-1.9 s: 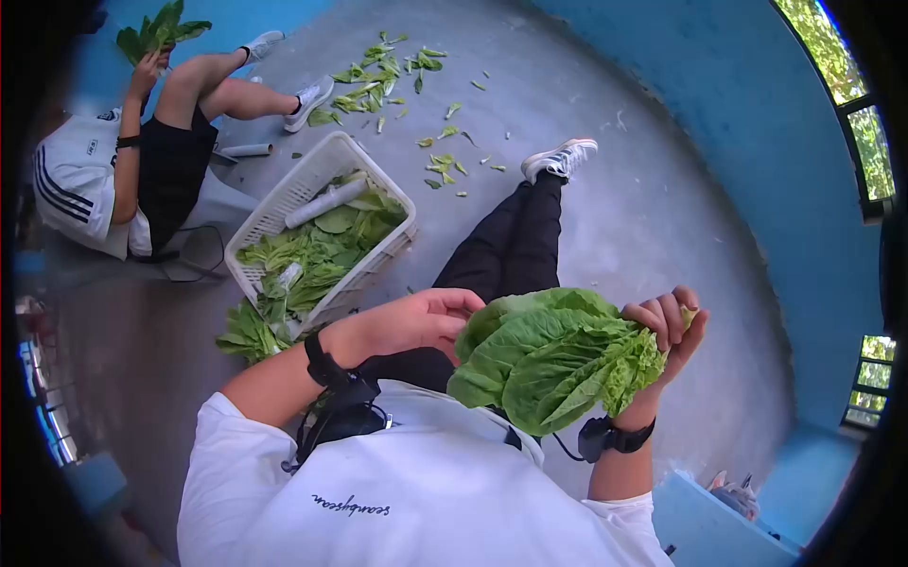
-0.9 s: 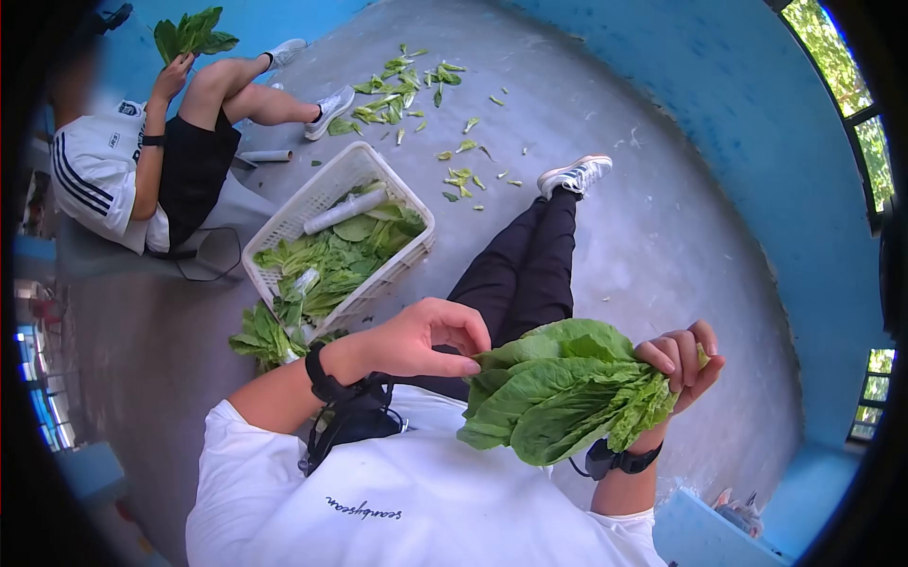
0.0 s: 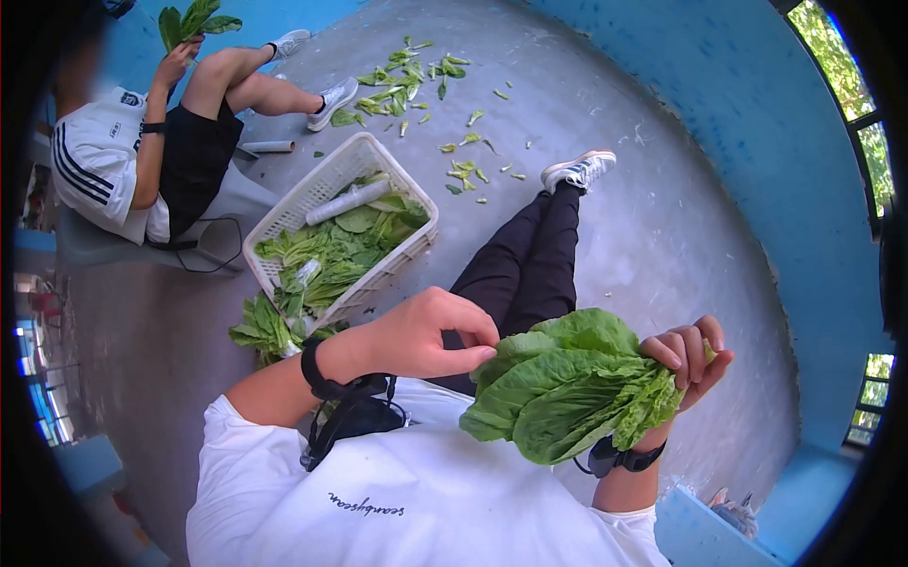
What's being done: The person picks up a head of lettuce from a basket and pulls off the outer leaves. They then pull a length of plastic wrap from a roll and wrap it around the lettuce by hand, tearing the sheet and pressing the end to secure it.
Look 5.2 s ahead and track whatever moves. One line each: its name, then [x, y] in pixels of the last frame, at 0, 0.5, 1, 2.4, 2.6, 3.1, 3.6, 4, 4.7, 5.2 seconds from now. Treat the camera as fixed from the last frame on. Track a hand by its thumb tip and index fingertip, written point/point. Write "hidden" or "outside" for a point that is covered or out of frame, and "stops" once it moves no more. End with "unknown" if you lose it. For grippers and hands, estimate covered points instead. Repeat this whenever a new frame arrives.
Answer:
bunch of lettuce leaves: [582, 383] [577, 391] [577, 391] [585, 401] [561, 403] [544, 385] [533, 392] [515, 421] [522, 364] [575, 251]
left hand: [486, 356]/[492, 350] [475, 357]/[485, 349] [482, 358]/[488, 350] [507, 301]/[527, 271] [568, 369]/[594, 285] [553, 396]/[562, 365] [544, 402]/[550, 377] [535, 432]/[540, 400] [489, 385]/[519, 323] [355, 217]/[353, 213]
right hand: [734, 351]/[721, 351] [739, 358]/[720, 359] [737, 359]/[719, 361] [723, 374]/[713, 369] [648, 355]/[647, 341] [559, 359]/[568, 345] [554, 383]/[567, 337] [546, 415]/[547, 406] [609, 328]/[595, 318] [647, 199]/[645, 205]

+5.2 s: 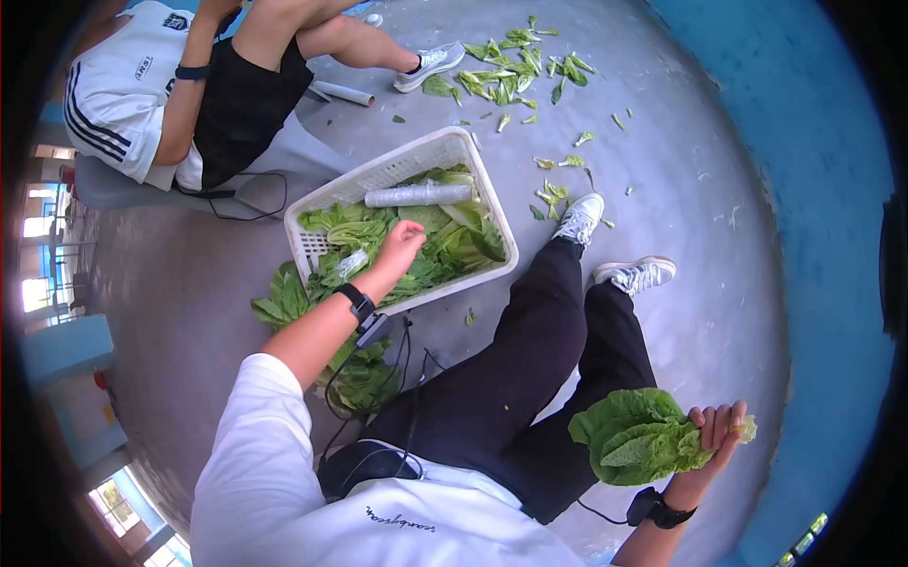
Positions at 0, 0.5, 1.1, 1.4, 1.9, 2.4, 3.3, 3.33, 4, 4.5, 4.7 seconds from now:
bunch of lettuce leaves: [653, 437] [666, 413] [662, 408] [655, 411] [646, 429] [616, 486] [559, 533] [557, 534] [544, 529] [550, 523] [550, 519]
single long lettuce leaf: hidden [484, 233] [473, 243] [441, 245] [457, 256] [519, 355] [574, 508] [572, 509] [530, 539] [534, 525] [538, 521]
left hand: [425, 238]/[424, 229] [478, 239]/[474, 223] [470, 228]/[462, 236] [443, 243]/[436, 241] [439, 262]/[457, 244] [497, 373]/[546, 339] [531, 516]/[542, 507] [531, 516]/[543, 508] [532, 534]/[573, 492] [551, 529]/[592, 489] [561, 535]/[605, 495]
right hand: [740, 432]/[734, 427] [746, 395]/[741, 401] [741, 387]/[735, 396] [738, 393]/[732, 400] [723, 413]/[711, 416] [661, 464]/[659, 462] [601, 507]/[623, 480] [601, 506]/[623, 480] [578, 558]/[591, 532] [570, 556]/[588, 536] [573, 550]/[596, 528]

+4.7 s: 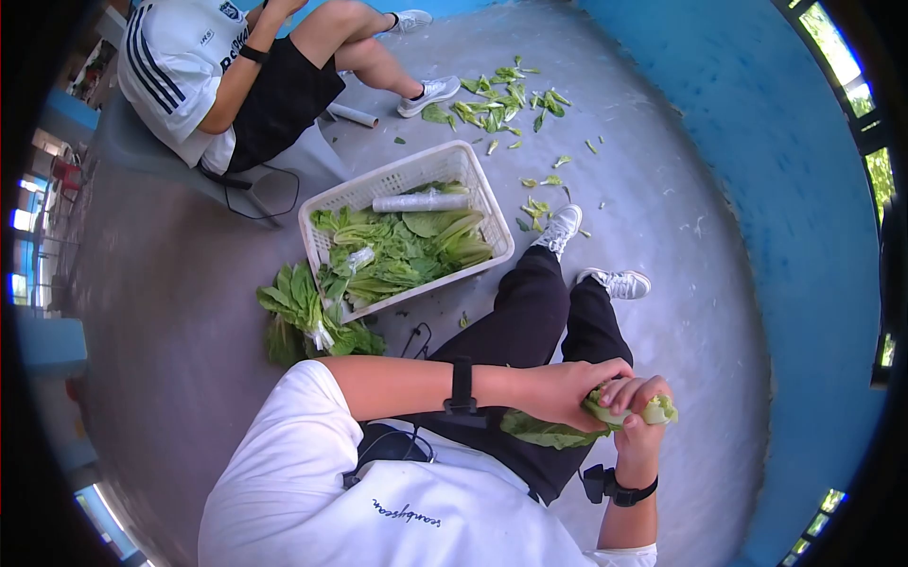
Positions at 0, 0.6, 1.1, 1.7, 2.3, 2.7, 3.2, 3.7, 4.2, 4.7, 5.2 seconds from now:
bunch of lettuce leaves: [593, 411] [622, 361] [635, 350] [640, 329] [636, 332] [631, 330] [631, 333] [638, 342] [639, 347] [640, 347] [650, 382]
single long lettuce leaf: [582, 420] [620, 376] [636, 363] [643, 342] [642, 343] [636, 341] [636, 346] [642, 354] [642, 360] [643, 360] [651, 394]
head of romaine lettuce: hidden [464, 251] [464, 251] [464, 251] [464, 251] [464, 252] [455, 254] [434, 254] [440, 248] [458, 234] [482, 221]
left hand: [606, 432]/[634, 386] [520, 237]/[525, 210] [435, 244]/[428, 238] [465, 264]/[470, 250] [473, 257]/[482, 243] [467, 255]/[477, 248] [462, 257]/[470, 248] [444, 252]/[452, 247] [449, 241]/[456, 239] [463, 233]/[472, 225] [497, 211]/[500, 195]
right hand: [628, 419]/[637, 409] [703, 352]/[698, 349] [713, 331]/[709, 338] [716, 312]/[711, 323] [710, 311]/[708, 325] [707, 308]/[705, 322] [710, 315]/[706, 326] [716, 326]/[709, 335] [716, 332]/[710, 339] [719, 331]/[713, 339] [724, 366]/[717, 367]

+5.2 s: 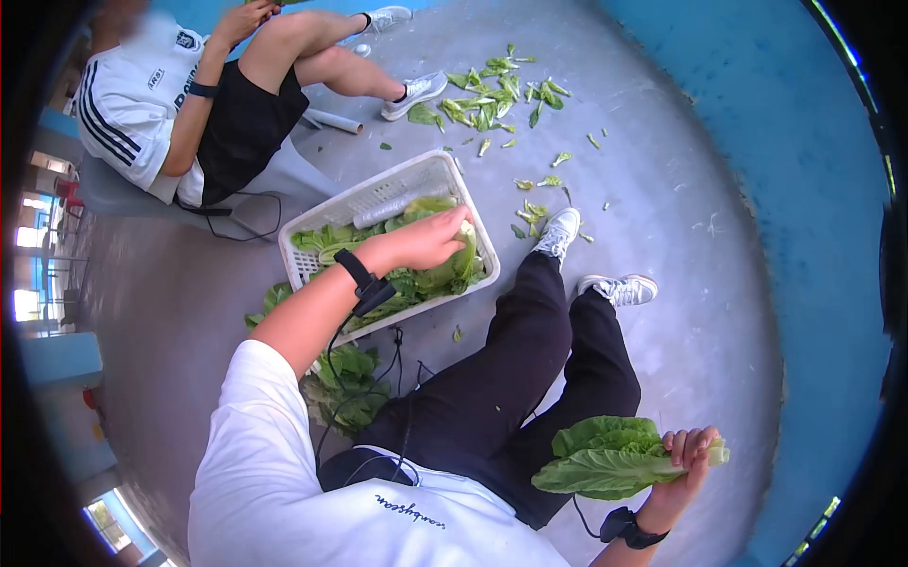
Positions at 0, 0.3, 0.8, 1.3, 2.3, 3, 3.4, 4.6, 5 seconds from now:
bunch of lettuce leaves: [620, 458] [622, 493] [586, 541] outside [606, 532] [614, 504] [595, 491] [596, 524] [618, 525]
single long lettuce leaf: [619, 472] [618, 507] [574, 548] hidden hidden hidden hidden hidden hidden
head of romaine lettuce: [444, 259] [454, 289] [462, 429] [528, 534] [493, 428] [436, 388] [435, 371] [550, 478] [563, 493]
left hand: [463, 245]/[467, 226] [456, 262]/[468, 224] [456, 403]/[470, 356] [571, 555]/[592, 528] [548, 493]/[570, 487] [488, 392]/[486, 359] [471, 371]/[476, 338] [566, 508]/[599, 475] [574, 518]/[615, 503]
right hand: [708, 452]/[702, 447] [701, 484]/[697, 474] [610, 520]/[623, 515] [574, 552]/[601, 544] [570, 524]/[586, 509] [634, 490]/[642, 489] [615, 501]/[621, 495] [577, 515]/[610, 501] [592, 517]/[617, 512]

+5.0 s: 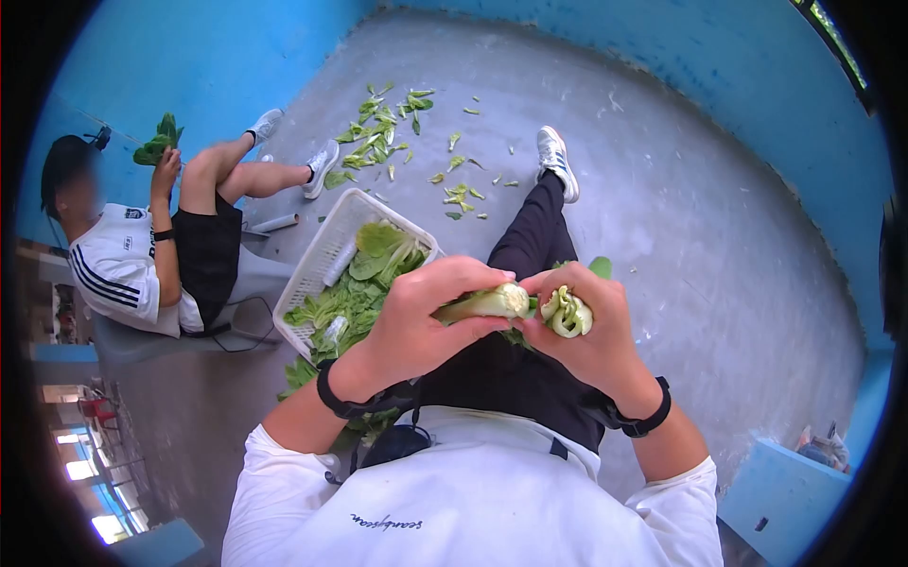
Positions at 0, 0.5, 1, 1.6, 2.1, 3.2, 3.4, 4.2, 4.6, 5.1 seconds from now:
bunch of lettuce leaves: [559, 315] [546, 316] [576, 306] [623, 304] [568, 331] [558, 319] [562, 314] [567, 327] [553, 320] [555, 313]
head of romaine lettuce: [468, 306] [429, 298] [428, 298] [382, 271] [459, 293] [495, 286] [463, 292] [462, 281] [501, 285] [486, 301]
left hand: [498, 326]/[505, 278] [500, 334]/[517, 300] [485, 328]/[514, 309] [447, 303]/[466, 277] [462, 272]/[466, 219] [513, 308]/[521, 249] [505, 303]/[527, 254] [468, 283]/[477, 243] [510, 304]/[520, 252] [503, 318]/[497, 268]
right hand: [523, 320]/[535, 297] [524, 339]/[530, 312] [532, 342]/[542, 322] [584, 333]/[593, 316] [571, 304]/[571, 299] [534, 292]/[543, 272] [539, 303]/[546, 280] [596, 290]/[599, 285] [529, 303]/[546, 281] [525, 310]/[542, 282]

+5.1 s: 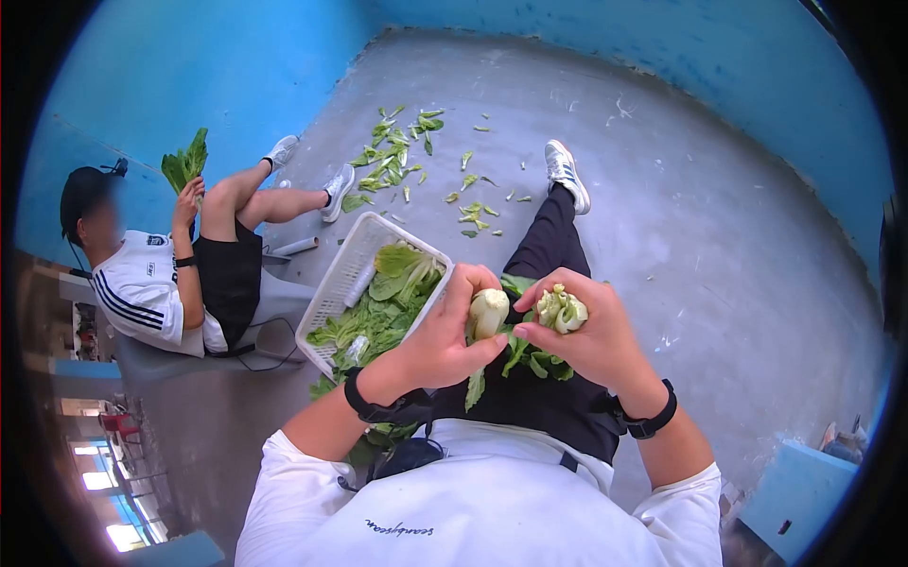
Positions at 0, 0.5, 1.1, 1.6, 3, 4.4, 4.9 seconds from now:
bunch of lettuce leaves: [546, 333] [551, 322] [564, 339] [601, 344] [561, 324] [606, 343] [561, 319]
head of romaine lettuce: [482, 323] [489, 328] [482, 326] [415, 307] [491, 319] [358, 359] [370, 335]
left hand: [500, 338]/[492, 291] [496, 346]/[497, 299] [489, 338]/[513, 298] [440, 298]/[446, 255] [507, 327]/[525, 294] [367, 342]/[361, 326] [378, 342]/[362, 313]
right hand: [517, 332]/[534, 304] [520, 343]/[533, 311] [541, 344]/[537, 318] [617, 327]/[615, 318] [534, 327]/[552, 302] [709, 298]/[715, 285] [643, 248]/[653, 235]

